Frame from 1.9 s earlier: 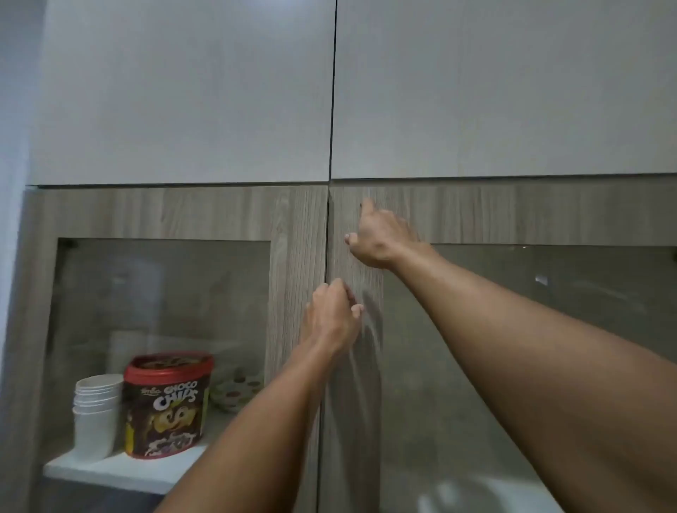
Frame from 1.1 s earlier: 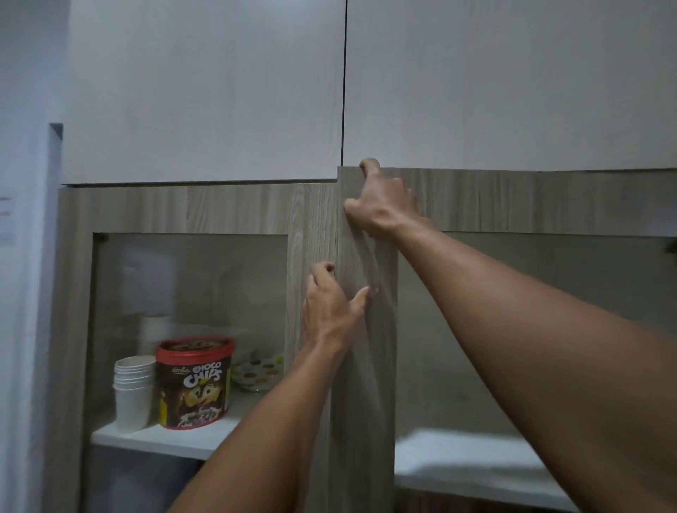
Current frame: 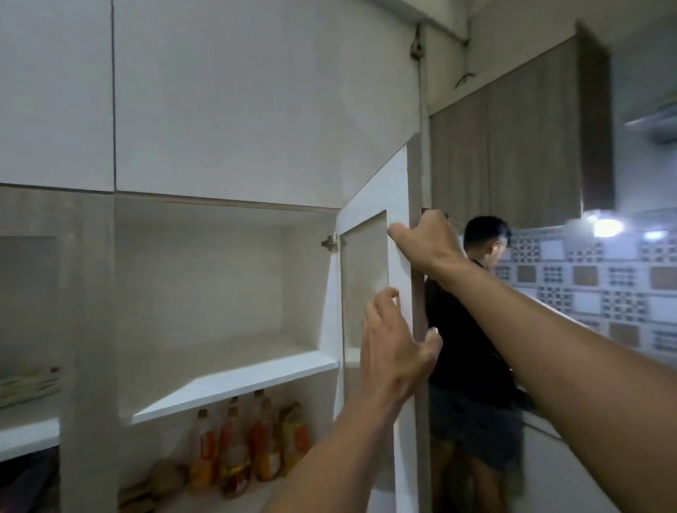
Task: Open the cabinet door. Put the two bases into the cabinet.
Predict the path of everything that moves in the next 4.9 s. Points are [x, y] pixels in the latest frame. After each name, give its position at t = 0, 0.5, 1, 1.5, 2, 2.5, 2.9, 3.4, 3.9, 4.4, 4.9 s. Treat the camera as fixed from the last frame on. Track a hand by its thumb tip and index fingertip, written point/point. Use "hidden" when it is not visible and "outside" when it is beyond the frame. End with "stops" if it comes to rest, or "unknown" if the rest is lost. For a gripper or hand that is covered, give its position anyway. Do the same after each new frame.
wood-framed glass cabinet door: [381, 333] [450, 329] [460, 328] [461, 352] stops
left hand: [439, 324]/[401, 284] [545, 310]/[501, 284] [549, 305]/[522, 291] [430, 314]/[404, 302] [71, 432]/[18, 400] outside unknown
right hand: [395, 226]/[409, 243] [517, 244]/[536, 243] [540, 261]/[549, 254] [449, 267]/[447, 241] [98, 402]/[112, 360] outside outside outside outside outside outside

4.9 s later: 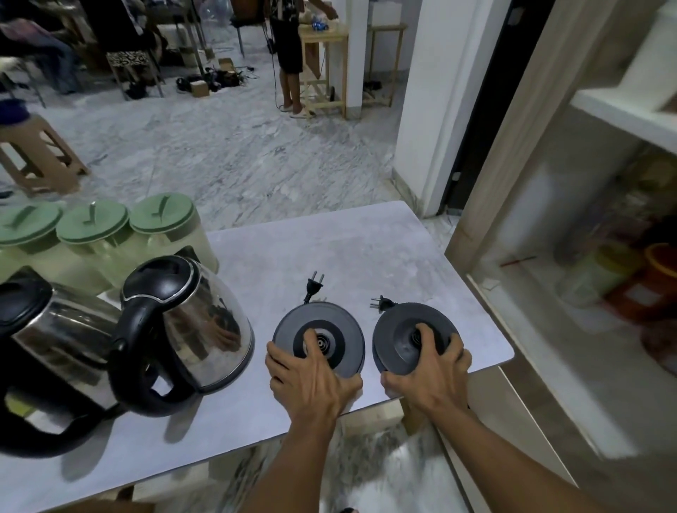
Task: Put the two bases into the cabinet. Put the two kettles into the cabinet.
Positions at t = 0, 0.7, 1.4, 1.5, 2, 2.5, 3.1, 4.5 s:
round black kettle base: [318, 343] [319, 365] [389, 281] [461, 255] hidden hidden hidden hidden
round black kettle base: [415, 340] [417, 359] [644, 313] outside hidden hidden hidden hidden
left hand: [356, 379]/[310, 337] [342, 416]/[315, 348] [418, 381]/[400, 264] [480, 371]/[481, 234] unknown
right hand: [383, 375]/[419, 326] [386, 394]/[420, 343] [547, 370]/[664, 283] [671, 377]/outside unknown

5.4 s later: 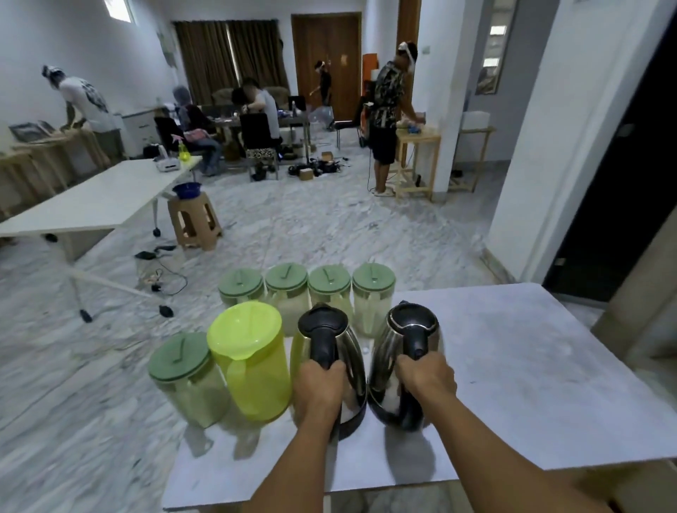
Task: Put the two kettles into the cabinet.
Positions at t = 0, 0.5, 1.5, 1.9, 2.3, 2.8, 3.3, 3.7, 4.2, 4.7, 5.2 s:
steel electric kettle: [328, 365] [426, 325] hidden hidden hidden hidden hidden hidden hidden hidden hidden
steel electric kettle: [406, 362] [660, 436] hidden hidden hidden hidden hidden hidden hidden hidden hidden
left hand: [338, 362]/[331, 374] [476, 306]/[467, 335] unknown
right hand: [401, 358]/[413, 364] outside unknown

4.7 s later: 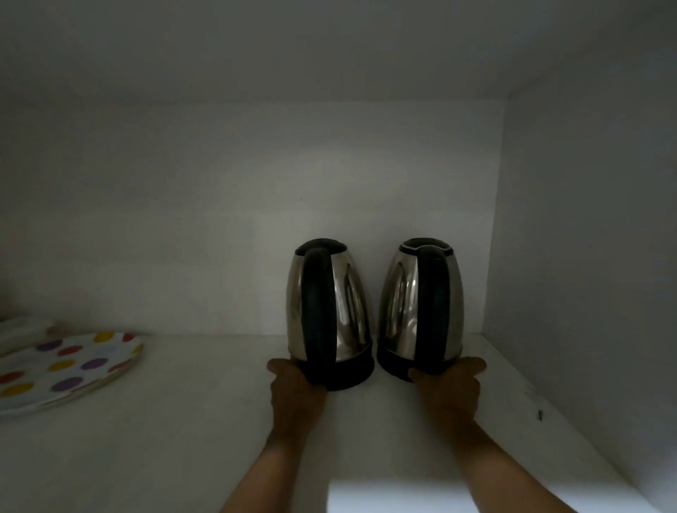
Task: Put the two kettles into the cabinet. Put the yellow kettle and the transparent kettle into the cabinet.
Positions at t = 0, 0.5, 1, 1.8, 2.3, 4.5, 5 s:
round black kettle base: [338, 379] [328, 369] stops
round black kettle base: [407, 370] [428, 385] stops
yellow plastic pitcher: hidden hidden hidden hidden hidden [226, 378] [248, 305]
clear pitcher with green lid: hidden hidden hidden hidden hidden [62, 417] [150, 316]
left hand: [322, 381]/[295, 372] [212, 452]/[197, 391] unknown
right hand: [404, 372]/[455, 365] [347, 427]/[379, 400] unknown

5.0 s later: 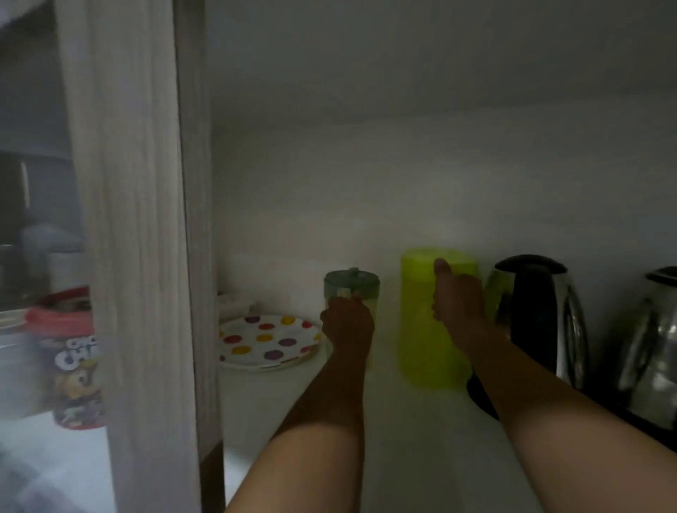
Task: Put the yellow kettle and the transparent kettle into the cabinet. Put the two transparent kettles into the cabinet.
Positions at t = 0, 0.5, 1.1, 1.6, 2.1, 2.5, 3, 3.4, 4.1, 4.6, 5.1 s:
left hand: [352, 295]/[348, 307] [361, 300]/[336, 307] [394, 400]/[354, 405] unknown
right hand: [436, 251]/[441, 284] [435, 258]/[452, 288] [478, 384]/[509, 390] unknown

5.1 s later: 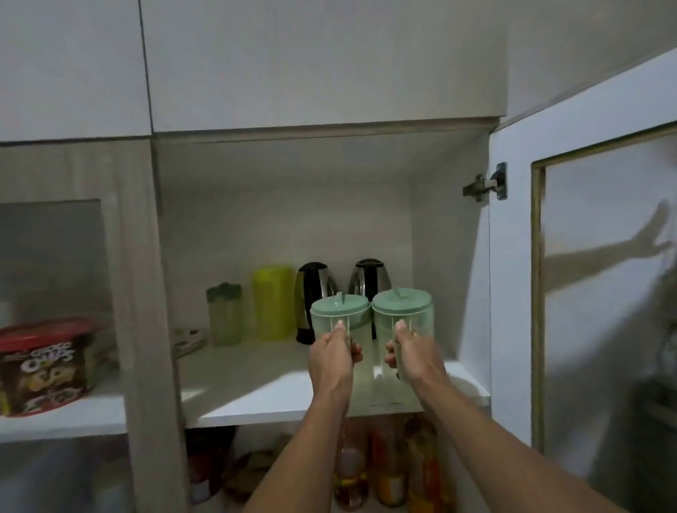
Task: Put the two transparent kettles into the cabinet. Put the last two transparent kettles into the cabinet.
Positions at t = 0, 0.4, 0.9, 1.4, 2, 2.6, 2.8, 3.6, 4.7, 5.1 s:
clear pitcher with green lid: [343, 344] [345, 318] [355, 304] [354, 306] [352, 313] stops
clear pitcher with green lid: [404, 338] [409, 325] [404, 309] [409, 309] [409, 318] stops
clear pitcher with green lid: hidden hidden hidden hidden hidden hidden hidden hidden outside [139, 458]
left hand: [339, 324]/[356, 339] [347, 310]/[357, 320] [358, 292]/[366, 303] [350, 292]/[346, 304] [301, 346]/[284, 343] unknown
right hand: [401, 319]/[387, 349] [409, 307]/[403, 322] [405, 295]/[394, 308] [402, 289]/[424, 308] [337, 351]/[351, 344] outside unknown

